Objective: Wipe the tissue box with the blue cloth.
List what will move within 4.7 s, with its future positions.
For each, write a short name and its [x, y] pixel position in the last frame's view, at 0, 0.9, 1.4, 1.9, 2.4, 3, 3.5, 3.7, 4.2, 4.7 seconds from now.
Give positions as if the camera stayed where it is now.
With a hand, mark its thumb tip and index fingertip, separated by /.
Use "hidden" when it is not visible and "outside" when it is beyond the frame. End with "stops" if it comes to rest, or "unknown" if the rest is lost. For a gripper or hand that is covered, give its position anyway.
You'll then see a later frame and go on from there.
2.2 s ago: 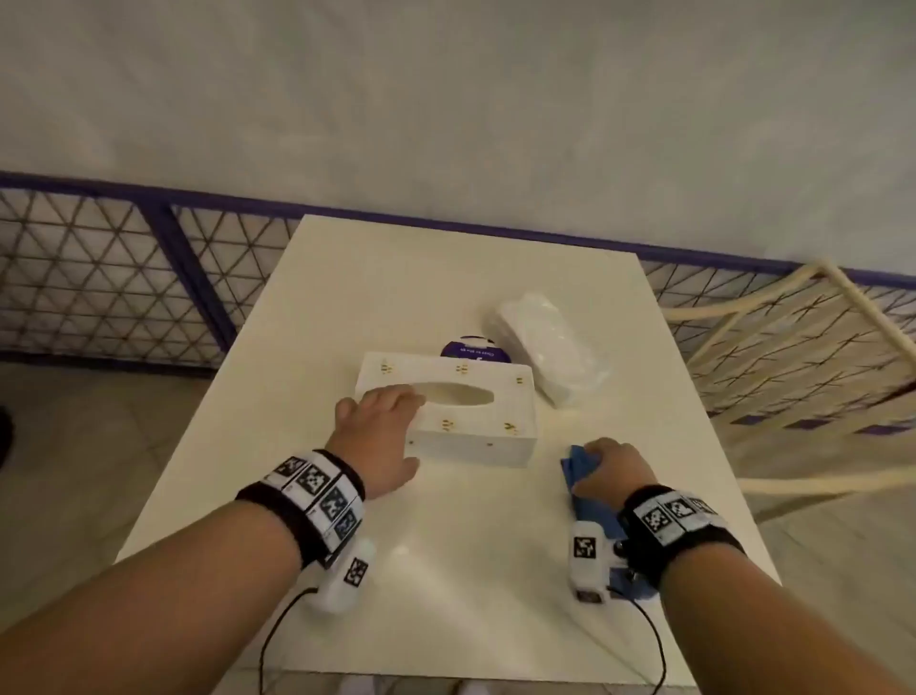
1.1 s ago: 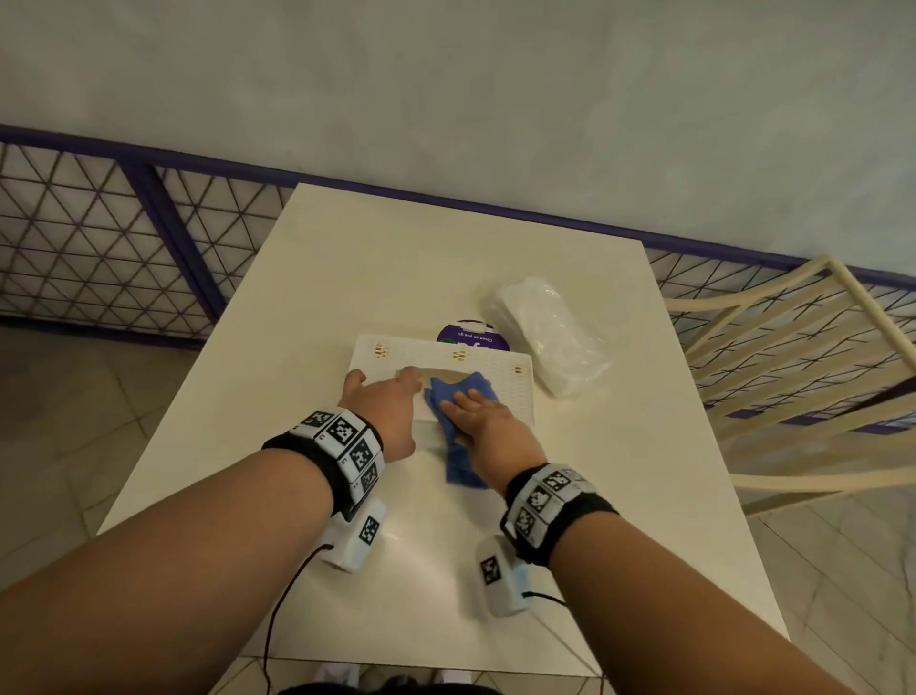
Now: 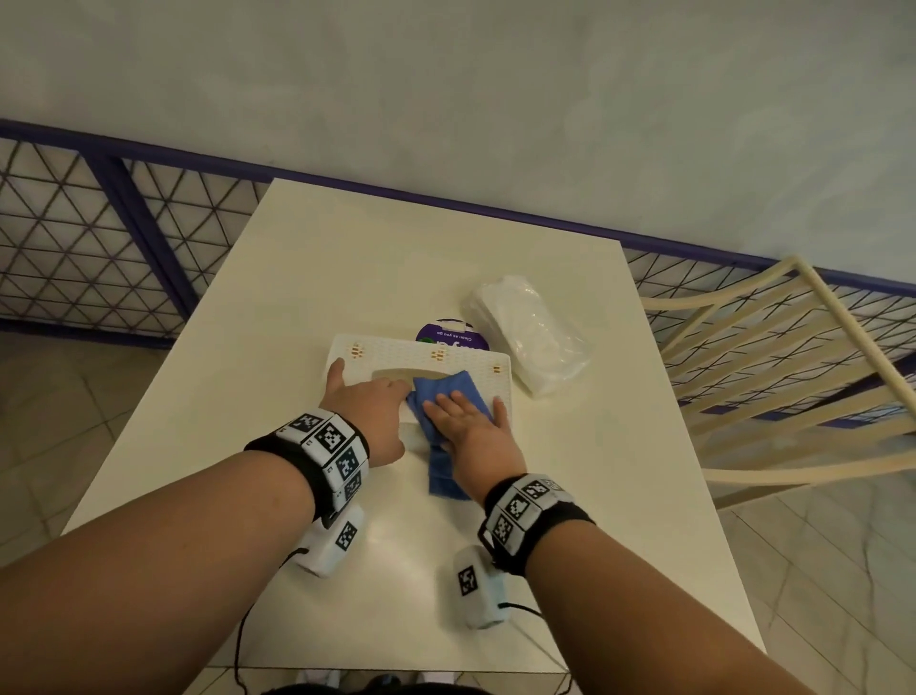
white tissue box cover: [418, 385] [435, 420] [426, 412] [429, 410] [436, 428] [430, 416] [433, 418] [430, 420] [425, 456] [412, 452]
blue cloth: [448, 428] [530, 459] [480, 465] [479, 474] [558, 474] [451, 401] [458, 425] [454, 408] [542, 498] [473, 451]
left hand: [399, 436]/[409, 385] [424, 443]/[453, 410] [454, 495]/[452, 419] [448, 503]/[443, 425] [381, 438]/[434, 422] [422, 486]/[401, 412] [424, 490]/[402, 412] [424, 491]/[401, 415] [354, 473]/[399, 404] [402, 516]/[395, 415]
right hand: [453, 446]/[428, 395] [533, 419]/[523, 388] [466, 473]/[473, 429] [464, 486]/[459, 444] [567, 440]/[550, 412] [449, 403]/[448, 367] [455, 426]/[455, 386] [451, 409]/[453, 372] [540, 463]/[518, 436] [473, 469]/[472, 422]

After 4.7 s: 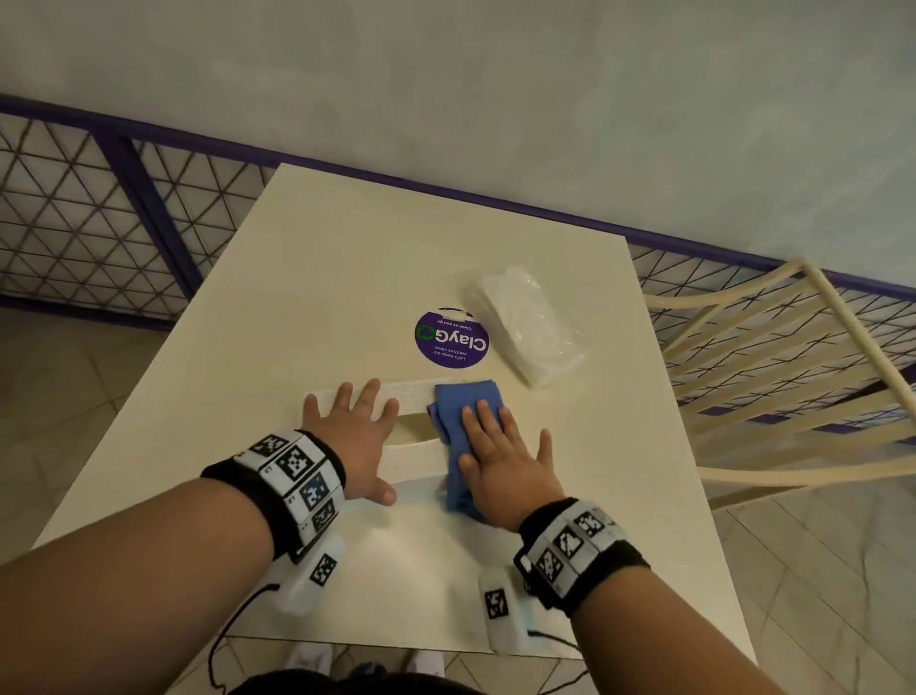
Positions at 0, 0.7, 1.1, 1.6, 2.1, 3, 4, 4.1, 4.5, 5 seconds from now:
white tissue box cover: [406, 436] [399, 434] [402, 435] [409, 436] [409, 439] [411, 439] [434, 425] [435, 423] [485, 363] [477, 355]
blue cloth: [467, 437] [457, 419] [487, 442] [486, 450] [456, 448] [455, 419] [585, 473] [591, 470] [471, 426] [456, 423]
left hand: [394, 497]/[391, 399] [391, 499]/[393, 402] [392, 496]/[392, 398] [359, 502]/[385, 387] [360, 503]/[360, 377] [350, 507]/[346, 363] [442, 467]/[446, 416] [450, 445]/[449, 397] [469, 352]/[488, 355] [454, 354]/[477, 356]
right hand: [466, 454]/[467, 409] [440, 412]/[452, 373] [496, 448]/[502, 406] [494, 465]/[488, 426] [460, 458]/[452, 420] [468, 446]/[460, 409] [617, 447]/[614, 421] [634, 436]/[630, 404] [461, 423]/[465, 368] [430, 431]/[453, 362]

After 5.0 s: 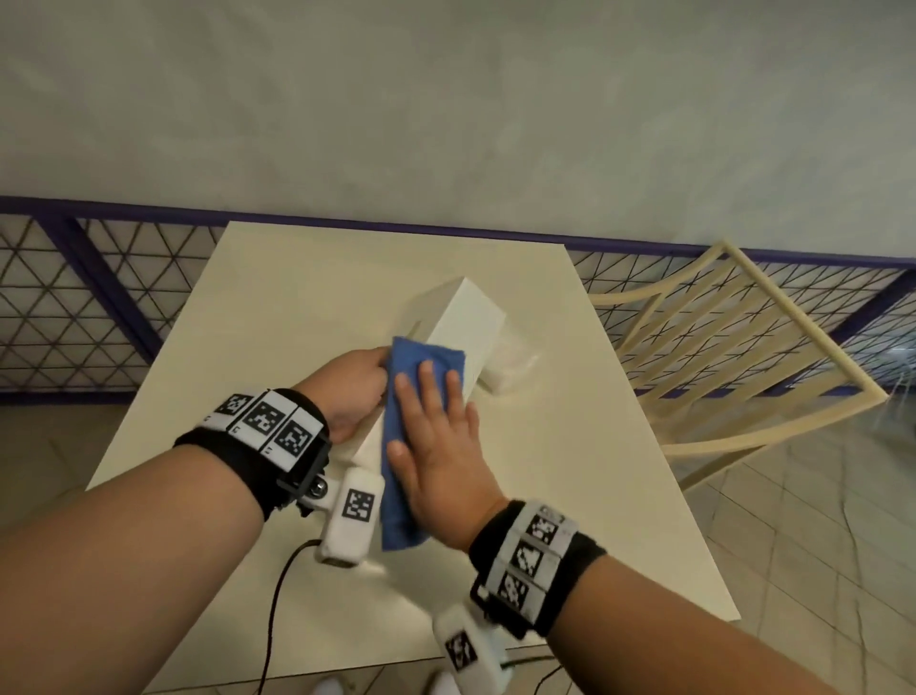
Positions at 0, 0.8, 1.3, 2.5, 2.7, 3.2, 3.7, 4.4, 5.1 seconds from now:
white tissue box cover: [429, 367] [402, 424] [408, 370] [401, 365] [385, 366] [438, 368] [417, 373] [407, 383] [413, 389]
blue cloth: [415, 430] [498, 427] [460, 385] [470, 373] [464, 366] [354, 367] [429, 349] [458, 349] [422, 359]
left hand: [408, 370]/[430, 368] [415, 477]/[420, 388] [397, 400]/[391, 335] [369, 422]/[349, 333] [359, 429]/[346, 318] [374, 407]/[371, 353] [349, 432]/[335, 352] [334, 436]/[334, 354] [354, 441]/[354, 355]
right hand: [392, 441]/[405, 375] [490, 377]/[488, 364] [499, 317]/[473, 333] [484, 315]/[459, 304] [409, 400]/[428, 290] [332, 446]/[346, 318] [412, 376]/[415, 318] [436, 371]/[445, 324] [405, 391]/[412, 333]

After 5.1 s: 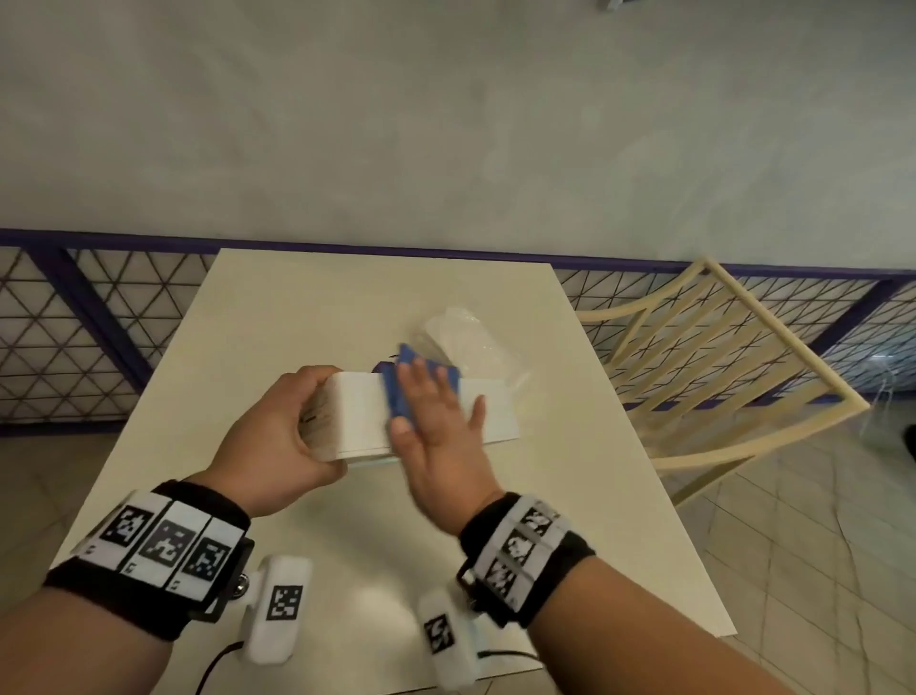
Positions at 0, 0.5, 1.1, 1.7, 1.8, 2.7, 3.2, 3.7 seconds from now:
white tissue box cover: [404, 413] [381, 423] [369, 401] [381, 403] [378, 403] [406, 383] [389, 403] [323, 433]
blue cloth: [412, 384] [494, 420] [511, 398] [433, 399] [435, 391] [340, 399] [445, 395] [528, 471]
left hand: [347, 467]/[345, 381] [304, 490]/[303, 393] [287, 469]/[275, 367] [373, 462]/[351, 360] [370, 462]/[350, 361] [375, 430]/[360, 384] [370, 453]/[355, 364] [381, 493]/[407, 428]
right hand: [396, 416]/[402, 359] [496, 406]/[495, 363] [463, 425]/[499, 306] [411, 439]/[429, 329] [407, 433]/[441, 326] [350, 411]/[323, 365] [448, 359]/[440, 375] [533, 453]/[551, 407]

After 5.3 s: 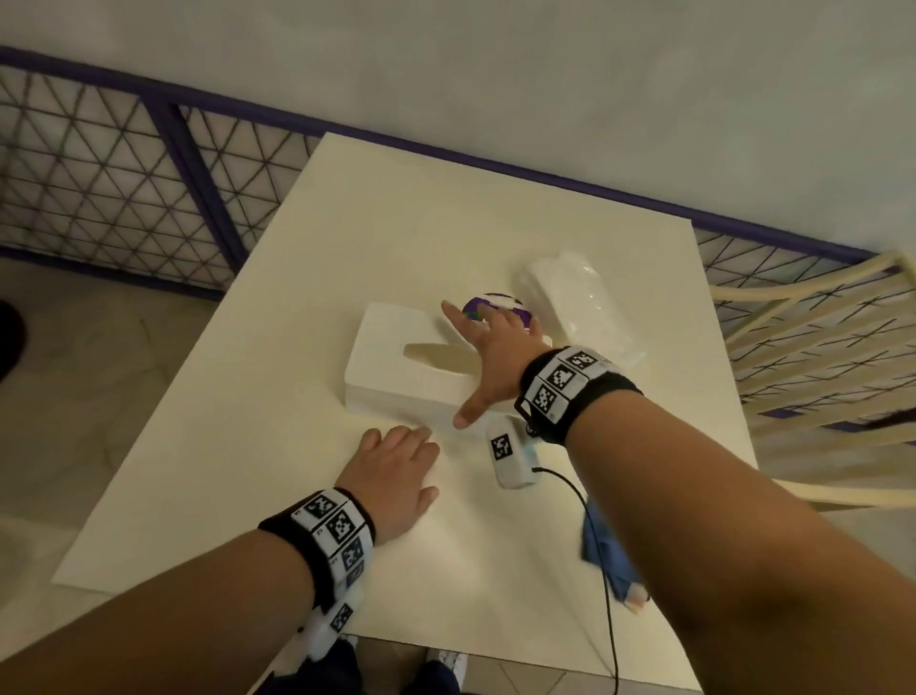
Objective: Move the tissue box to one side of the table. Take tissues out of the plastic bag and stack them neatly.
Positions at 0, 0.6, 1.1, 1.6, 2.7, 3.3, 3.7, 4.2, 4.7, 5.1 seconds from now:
white tissue box cover: [441, 367] [442, 358] hidden hidden [376, 268] stops
clear plastic bag of tissues: [581, 311] [581, 311] [581, 311] [581, 311] hidden [323, 439] [273, 502] [280, 503] [268, 506] [264, 502]
left hand: [440, 486]/[438, 446] [449, 453]/[442, 431] unknown
right hand: [455, 427]/[448, 303] [476, 414]/[444, 297] unknown

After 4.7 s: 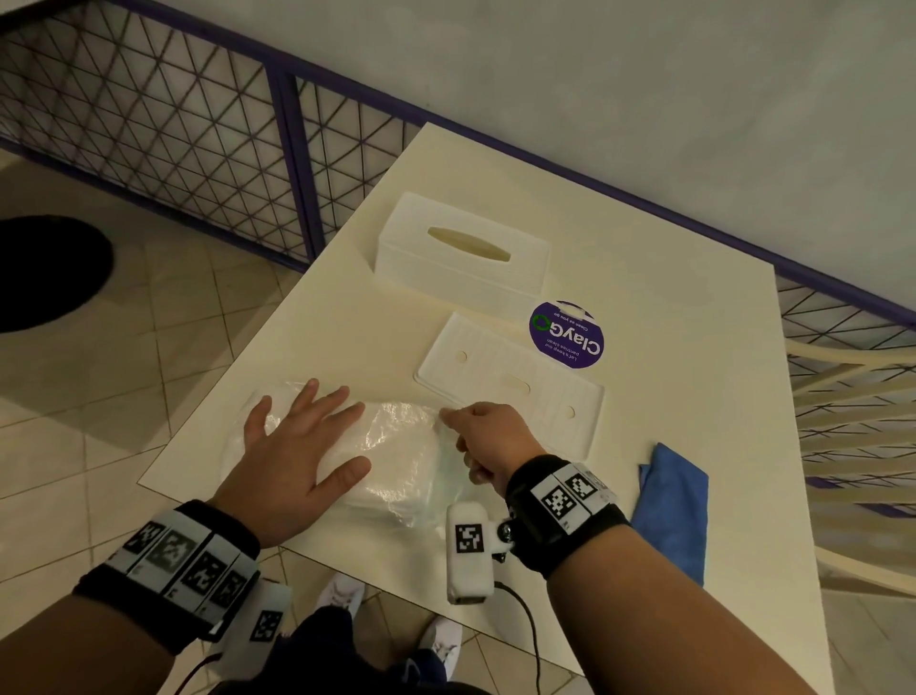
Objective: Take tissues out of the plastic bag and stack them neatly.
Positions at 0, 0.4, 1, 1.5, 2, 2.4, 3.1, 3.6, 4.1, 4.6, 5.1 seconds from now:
clear plastic bag of tissues: [343, 456] [339, 452] [338, 449] [334, 453] [334, 459] [342, 461] [352, 462] [350, 461] [327, 422] [305, 415] [305, 415]
stack of white tissues: hidden hidden hidden hidden hidden [405, 450] [421, 454] [440, 451] [571, 440] [557, 452] [540, 502]
left hand: [362, 461]/[363, 404] [372, 470]/[375, 413] [369, 468]/[373, 413] [384, 510]/[372, 409] [382, 549]/[379, 415] [377, 523]/[368, 413] [374, 512]/[355, 408] [362, 513]/[342, 401] [330, 469]/[318, 367] [513, 472]/[485, 374] [465, 500]/[488, 471]
right hand: [443, 414]/[455, 428] [450, 420]/[428, 394] [438, 409]/[418, 389] [430, 416]/[426, 426] [409, 434]/[426, 450] [464, 418]/[464, 438] [466, 432]/[456, 452] [505, 438]/[501, 449] [623, 451]/[623, 436] [613, 481]/[616, 453] [577, 549]/[594, 526]

